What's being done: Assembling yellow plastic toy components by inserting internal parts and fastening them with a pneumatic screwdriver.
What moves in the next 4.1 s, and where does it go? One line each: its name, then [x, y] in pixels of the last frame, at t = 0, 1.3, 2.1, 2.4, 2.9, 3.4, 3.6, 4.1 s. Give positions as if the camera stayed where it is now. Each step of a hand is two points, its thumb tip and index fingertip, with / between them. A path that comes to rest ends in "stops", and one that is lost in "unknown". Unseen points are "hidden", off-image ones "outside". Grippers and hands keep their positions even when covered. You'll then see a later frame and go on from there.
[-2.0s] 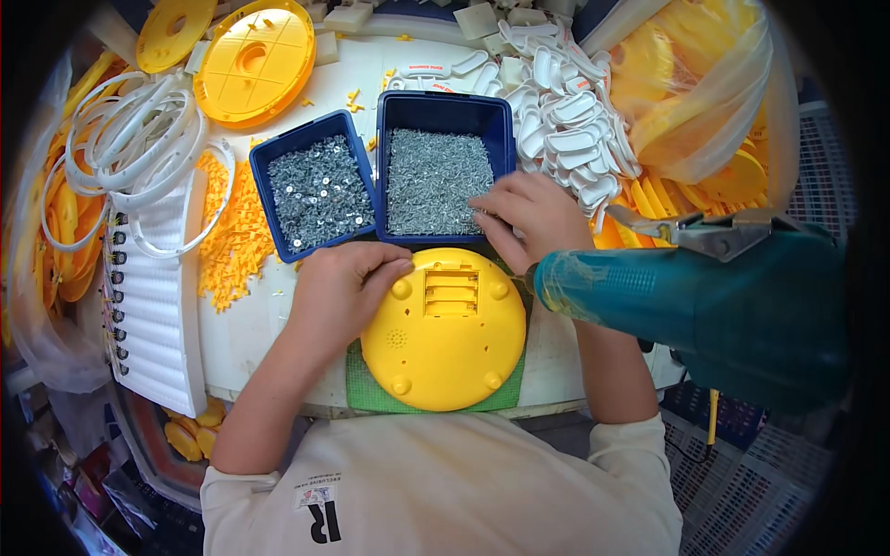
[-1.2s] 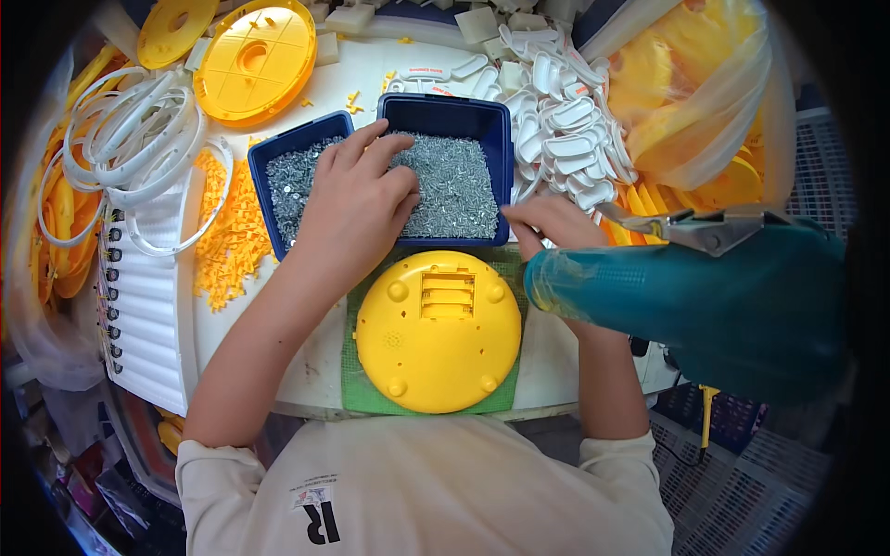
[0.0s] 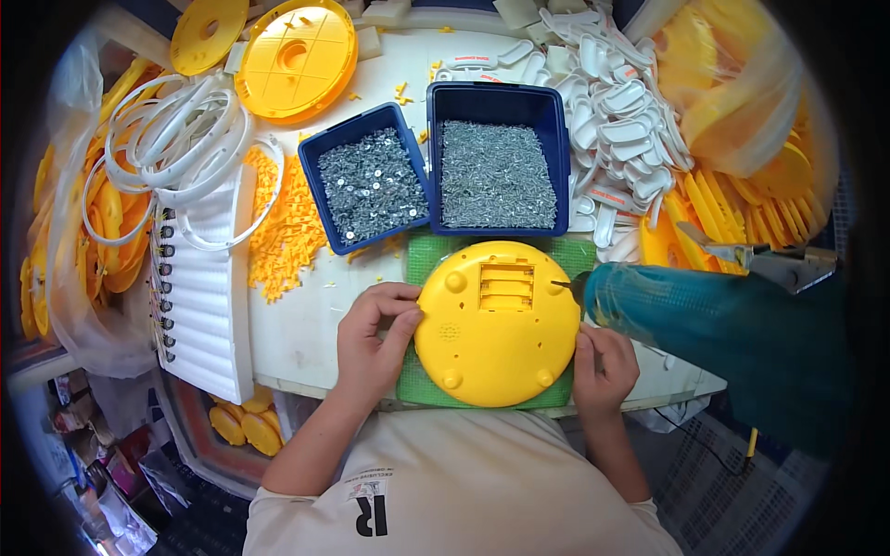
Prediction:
left hand: [412, 313]/[409, 310] [472, 191]/[466, 180] [439, 289]/[438, 276] [411, 335]/[409, 328] [447, 392]/[443, 387] [453, 399]/[445, 392] [456, 396]/[448, 393] [459, 392]/[456, 372]
right hand: [586, 335]/[586, 325] [562, 226]/[566, 217] [556, 393]/[558, 387] [594, 388]/[597, 381] [580, 313]/[581, 300] [542, 178]/[548, 169] [556, 193]/[561, 185] [576, 368]/[582, 364]

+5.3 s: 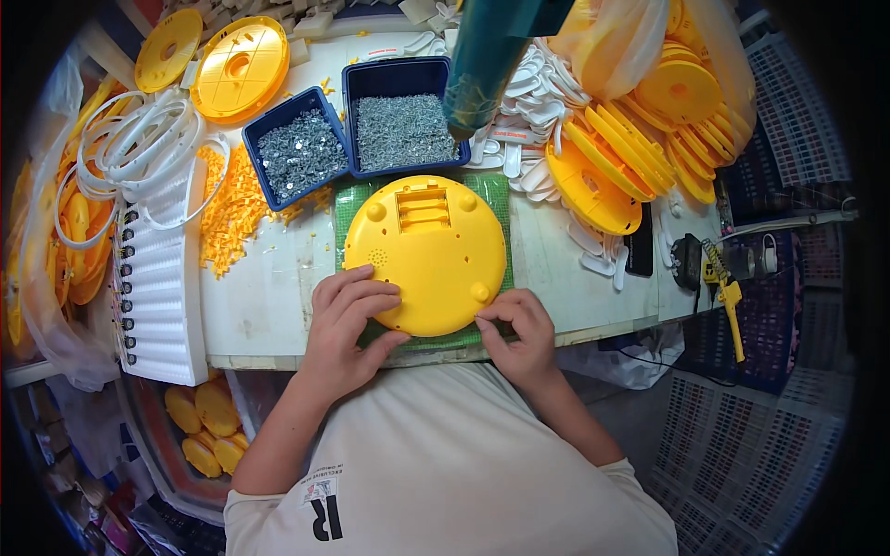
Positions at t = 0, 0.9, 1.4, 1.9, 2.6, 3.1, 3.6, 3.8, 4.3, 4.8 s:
teal pneumatic screwdriver: [489, 49] [489, 49] [489, 49] [489, 49] [599, 192] [581, 243] [583, 237] [578, 233] [593, 241] [608, 242]
round yellow toy base with battery compartment: [424, 256] [431, 255] [433, 257] [434, 254] [419, 250] [411, 250] stops
left hand: [403, 340]/[393, 303] [385, 330]/[375, 298] [381, 324]/[367, 290] [356, 244]/[352, 215] [409, 257]/[382, 194] [406, 257]/[386, 193] [407, 256]/[393, 194] [450, 273]/[452, 223] [463, 278]/[459, 236] [463, 279]/[459, 236]
right hand: [480, 322]/[486, 315] [531, 366]/[534, 359] [545, 333]/[555, 323] [586, 306]/[593, 179] [594, 197]/[482, 134] [598, 221]/[476, 188] [586, 209]/[466, 184] [595, 208]/[469, 176] [609, 221]/[485, 174] [616, 214]/[479, 168]

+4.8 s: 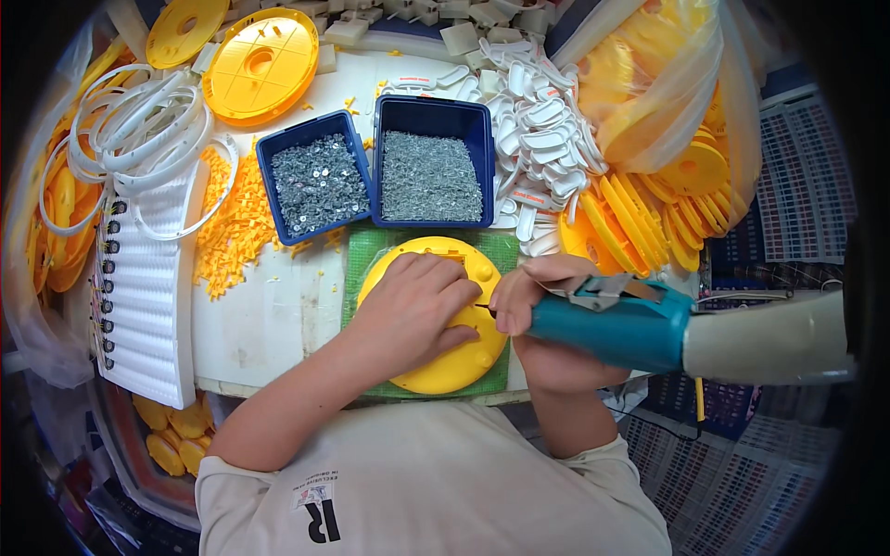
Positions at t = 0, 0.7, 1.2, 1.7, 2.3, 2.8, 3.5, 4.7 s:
teal pneumatic screwdriver: [606, 322] [627, 333] [624, 330] [632, 337] [617, 322] [624, 319] [617, 322] [546, 367]
round yellow toy base with battery compartment: [432, 314] [434, 315] [435, 317] [440, 319] [440, 319] [440, 319] [440, 319] [413, 322]
left hand: [467, 336]/[470, 296] [466, 319]/[461, 304] [466, 318]/[462, 307] [424, 193]/[421, 181] [418, 200]/[412, 192] [457, 312]/[464, 297] [449, 309]/[460, 276] [421, 290]/[404, 239]
right hand: [633, 329]/[520, 258] [667, 352]/[552, 273] [665, 350]/[555, 271] [674, 358]/[571, 280] [653, 351]/[538, 262] [668, 345]/[554, 263] [657, 350]/[548, 266] [580, 377]/[440, 324]

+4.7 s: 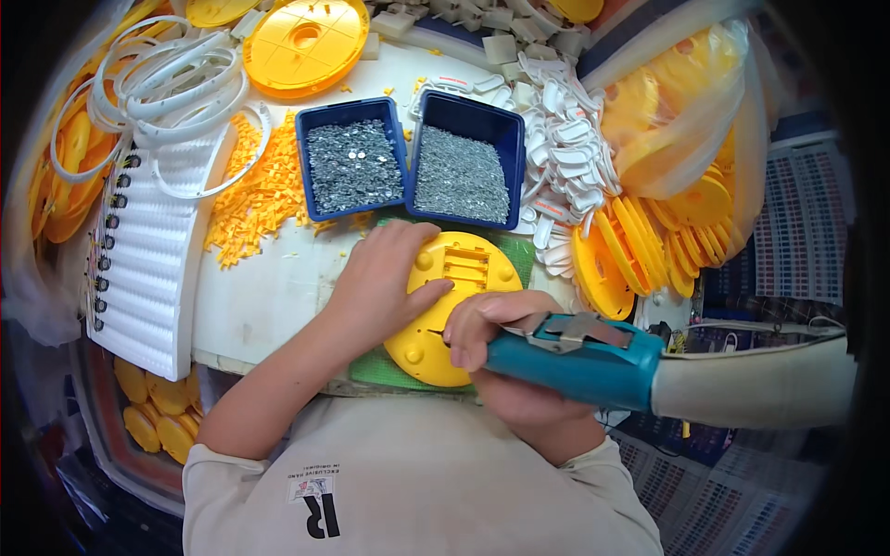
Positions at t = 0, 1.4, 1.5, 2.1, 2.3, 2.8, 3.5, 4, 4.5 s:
teal pneumatic screwdriver: [573, 361] [477, 282] [476, 281] [536, 209] [522, 211] [627, 244] [632, 277] [620, 335] [611, 331]
round yellow toy base with battery compartment: [449, 309] [412, 303] [412, 302] [434, 296] [433, 293] [463, 299] [474, 305] [474, 307] [472, 315]
left hand: [442, 283]/[433, 231] [422, 307]/[396, 251] [422, 307]/[396, 251] [447, 274]/[444, 227] [448, 273]/[439, 228] [490, 283]/[495, 238] [499, 286]/[495, 243] [510, 341]/[514, 310] [502, 343]/[512, 305]
right hand: [610, 369]/[486, 310] [473, 316]/[383, 263] [469, 316]/[382, 261] [591, 220]/[473, 174] [563, 223]/[449, 192] [665, 280]/[577, 189] [660, 295]/[575, 215] [643, 363]/[580, 289] [634, 355]/[574, 282]

